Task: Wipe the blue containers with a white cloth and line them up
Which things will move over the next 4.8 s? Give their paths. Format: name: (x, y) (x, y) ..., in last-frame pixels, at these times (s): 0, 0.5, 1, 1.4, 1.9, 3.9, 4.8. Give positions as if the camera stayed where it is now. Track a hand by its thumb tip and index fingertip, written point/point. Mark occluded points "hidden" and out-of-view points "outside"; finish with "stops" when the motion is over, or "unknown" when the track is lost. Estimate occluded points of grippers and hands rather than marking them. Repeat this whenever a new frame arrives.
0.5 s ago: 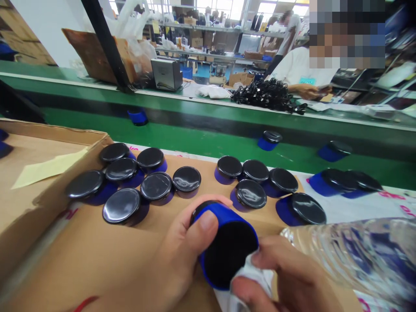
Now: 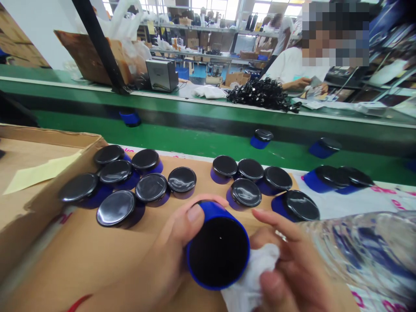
blue cylindrical container with black ends: (216, 245) (216, 243) (223, 232) (236, 249) (251, 267) (223, 211) (234, 245)
white cloth: (255, 276) (251, 273) (249, 271) (238, 300) hidden (242, 276) (226, 286)
left hand: (210, 196)/(227, 207) (210, 198)/(228, 210) (255, 287)/(219, 188) (226, 255)/(236, 205) (240, 274)/(252, 222) (200, 171)/(228, 178) (226, 216)/(246, 200)

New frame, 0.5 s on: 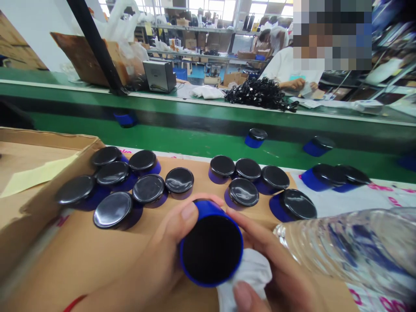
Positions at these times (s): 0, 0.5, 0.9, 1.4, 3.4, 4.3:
blue cylindrical container with black ends: (211, 244) (220, 232) (231, 249) (246, 266) (219, 211) (229, 245)
white cloth: (247, 272) (245, 270) (233, 300) hidden (238, 275) (223, 286)
left hand: (204, 198)/(223, 210) (251, 286)/(215, 188) (222, 255)/(230, 205) (236, 274)/(247, 221) (195, 172)/(223, 178) (220, 216)/(241, 200)

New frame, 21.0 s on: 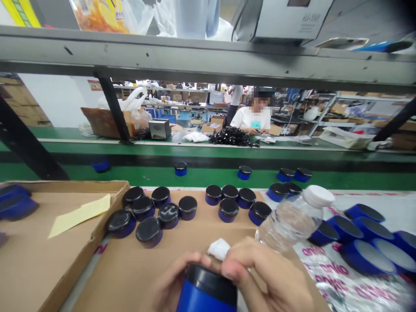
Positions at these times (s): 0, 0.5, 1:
white cloth: (221, 251) (235, 249) hidden
right hand: (224, 260)/(224, 276) (222, 223)/(220, 237) (220, 211)/(200, 213)

